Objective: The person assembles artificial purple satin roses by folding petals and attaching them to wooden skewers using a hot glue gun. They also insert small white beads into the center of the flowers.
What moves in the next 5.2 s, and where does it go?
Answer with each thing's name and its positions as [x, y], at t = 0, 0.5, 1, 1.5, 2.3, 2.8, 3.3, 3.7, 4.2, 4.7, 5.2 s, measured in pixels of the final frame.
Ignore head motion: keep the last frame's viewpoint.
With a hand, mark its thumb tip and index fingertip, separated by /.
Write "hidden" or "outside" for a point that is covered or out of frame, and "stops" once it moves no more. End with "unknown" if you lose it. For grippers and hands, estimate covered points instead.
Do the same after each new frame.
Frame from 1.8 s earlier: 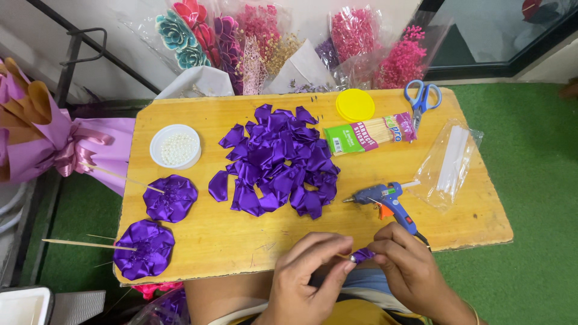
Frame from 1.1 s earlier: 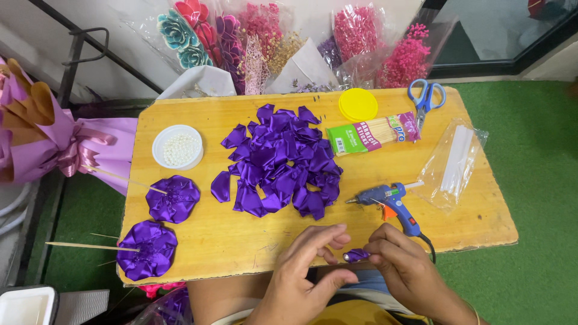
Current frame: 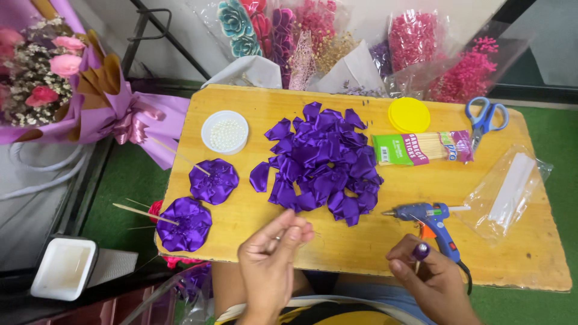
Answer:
wooden skewer with purple satin rosebud: [421, 254] hidden outside [393, 289] [328, 312] [426, 257] [450, 230] [430, 223] [357, 209] [379, 226] [379, 226]
purple satin petal: hidden hidden hidden hidden hidden hidden hidden hidden hidden [372, 172] [377, 234]
left hand: [298, 231]/[292, 214] [341, 252]/[336, 241] [352, 265]/[341, 263] [355, 263]/[346, 262] [294, 191]/[300, 189] [189, 210]/[191, 208] [243, 217]/[245, 207] [255, 216]/[280, 216] [272, 225]/[268, 212] [305, 240]/[312, 228] [361, 230]/[359, 206]
right hand: [391, 262]/[390, 267] [352, 258]/[349, 250] [359, 263]/[360, 269] [361, 263]/[361, 268] [319, 284]/[318, 288] [404, 260]/[401, 233] [422, 245]/[415, 240] [418, 252]/[414, 260] [342, 233]/[349, 213] [372, 174]/[373, 161] [381, 228]/[373, 207]

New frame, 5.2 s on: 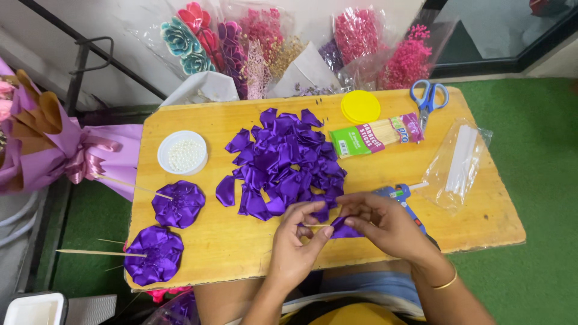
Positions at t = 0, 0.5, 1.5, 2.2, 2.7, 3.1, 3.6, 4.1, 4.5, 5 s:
wooden skewer with purple satin rosebud: [316, 226] [316, 226] [316, 226] [316, 226] [316, 226] [316, 226] [316, 226] [316, 226] [316, 226] [298, 253]
blue hot glue gun: [397, 196] [392, 200] [382, 220] [380, 221] [383, 212] [384, 209] [402, 187] [403, 180] [405, 186] [405, 186]
purple satin petal: [344, 227] [292, 237] [309, 218] [311, 222] [310, 226] [311, 232] [283, 233] [249, 244] [251, 240] [251, 227]
left hand: [329, 227]/[324, 204] [284, 240]/[286, 227] [298, 230]/[298, 218] [301, 235]/[302, 222] [301, 236]/[305, 226] [302, 239]/[306, 229] [274, 242]/[273, 231] [244, 246]/[237, 231] [244, 244]/[234, 232] [255, 251]/[242, 224]
right hand: [347, 221]/[337, 202] [403, 223]/[418, 211] [378, 241]/[393, 220] [383, 239]/[395, 225] [385, 230]/[400, 219] [389, 228]/[401, 218] [401, 213]/[418, 190] [394, 198]/[412, 202] [341, 228]/[339, 222] [325, 240]/[326, 242]

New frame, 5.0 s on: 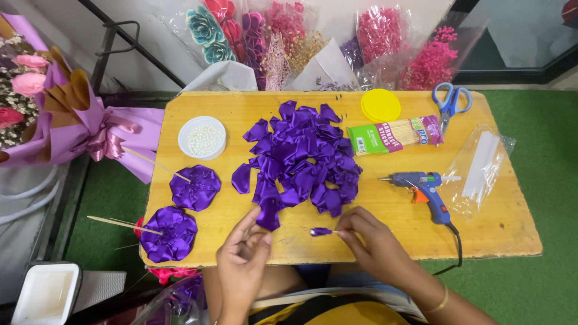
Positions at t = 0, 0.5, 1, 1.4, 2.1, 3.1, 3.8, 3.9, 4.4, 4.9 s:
wooden skewer with purple satin rosebud: [329, 232] [357, 254] [379, 233] [372, 232] [374, 240] [377, 250] [389, 254] [390, 254] [397, 248] [396, 243]
purple satin petal: [268, 213] [310, 200] [325, 224] [330, 227] [337, 236] stops
left hand: [270, 237]/[259, 209] [340, 248]/[301, 196] [320, 238]/[318, 215] [327, 240]/[325, 219] [331, 248]/[332, 227] [340, 246]/[325, 200] [337, 244]/[329, 204] [337, 244]/[330, 205] [339, 247]/[335, 207] [340, 240]/[340, 217]
right hand: [340, 232]/[341, 234] [351, 251]/[348, 254] [365, 238]/[364, 240] [357, 242]/[352, 243] [352, 248]/[342, 245] [351, 249]/[342, 241] [353, 246]/[344, 241] stops

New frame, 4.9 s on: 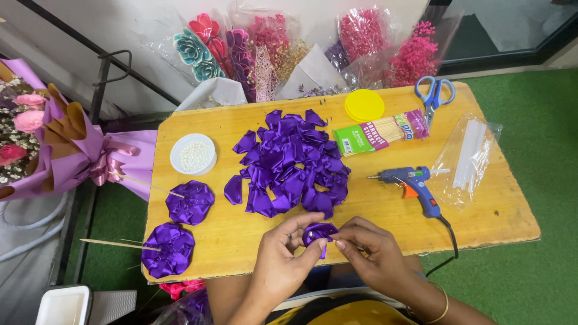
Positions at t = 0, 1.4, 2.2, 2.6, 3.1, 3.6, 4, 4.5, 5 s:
wooden skewer with purple satin rosebud: [324, 237] [317, 230] [298, 241] hidden hidden hidden [303, 265] [294, 280] [295, 218]
purple satin petal: [319, 235] [311, 236] [312, 239] [313, 236] [310, 237] [325, 255] [327, 271] [314, 286] [312, 248]
left hand: [325, 241]/[324, 218] [313, 238]/[299, 199] [310, 244]/[305, 202] [325, 250]/[303, 204] [327, 242]/[298, 203] [343, 255]/[342, 251] [354, 280]/[346, 261] [341, 285]/[335, 281] [253, 308]/[242, 293]
right hand: [337, 242]/[330, 241] [339, 241]/[324, 234] [336, 238]/[330, 230] [336, 240]/[333, 232] [333, 247]/[332, 240] [342, 261]/[346, 253] [342, 277]/[344, 269] [333, 287]/[332, 273] [336, 258]/[333, 251]

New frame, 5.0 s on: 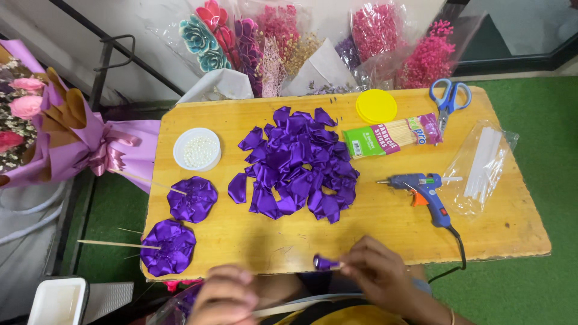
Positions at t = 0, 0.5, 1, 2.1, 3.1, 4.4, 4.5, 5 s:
wooden skewer with purple satin rosebud: [329, 264] [343, 211] [310, 215] [335, 226] stops
blue hot glue gun: [423, 187] [423, 187] [423, 187] [423, 187] [423, 187] [388, 231] [386, 232] [394, 219]
purple satin petal: [322, 263] [335, 214] [310, 233] stops
purple satin petal: hidden hidden hidden [342, 189] [340, 230] [315, 233] [314, 233] [319, 242]
left hand: [257, 322]/[245, 307] [265, 276]/[261, 274] [257, 267]/[260, 258] [286, 262]/[296, 251] [334, 232]/[336, 210] [311, 243]/[312, 227] [311, 243]/[312, 227] [314, 250]/[317, 234]
right hand: [343, 268]/[339, 261] [348, 225]/[348, 221] [338, 229]/[347, 230] [343, 193]/[345, 181] [374, 206]/[373, 195] [391, 244]/[400, 221] [391, 245]/[400, 226] [402, 231]/[406, 210]

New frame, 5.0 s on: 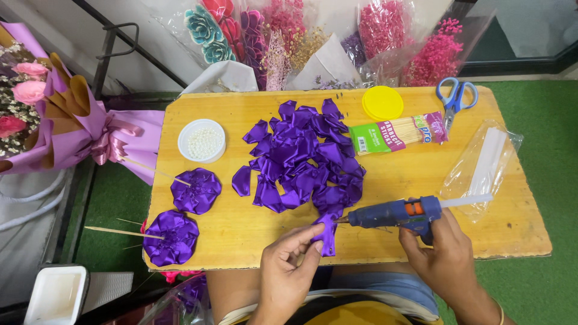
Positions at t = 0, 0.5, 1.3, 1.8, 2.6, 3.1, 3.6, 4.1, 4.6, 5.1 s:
wooden skewer with purple satin rosebud: [357, 215] [357, 215] [357, 215] [339, 232] [343, 277] [340, 299] hidden [365, 308] [359, 307] hidden
blue hot glue gun: [402, 215] [403, 218] [422, 170] [426, 182] stops
purple satin petal: [319, 227] [319, 227] [319, 227] [325, 233] [353, 244] hidden hidden hidden hidden hidden
purple satin petal: [326, 235] [326, 237] [280, 235] [274, 233] [336, 243] [337, 249] [338, 254] [339, 254] [335, 255] [339, 253]
left hand: [321, 243]/[325, 227] [321, 246]/[323, 231] [279, 245]/[270, 218] [270, 245]/[269, 225] [329, 257]/[335, 230] [330, 262]/[338, 233] [335, 267]/[337, 227] [342, 273]/[338, 228] [333, 276]/[336, 225] [349, 279]/[329, 212]
right hand: [408, 227]/[414, 206] [407, 226]/[415, 209] [401, 193]/[416, 176] [345, 226]/[342, 224] [364, 257]/[360, 252] [360, 259]/[350, 254] [358, 265]/[347, 268] [358, 265]/[354, 269] [355, 261]/[346, 261] [356, 261]/[344, 262]

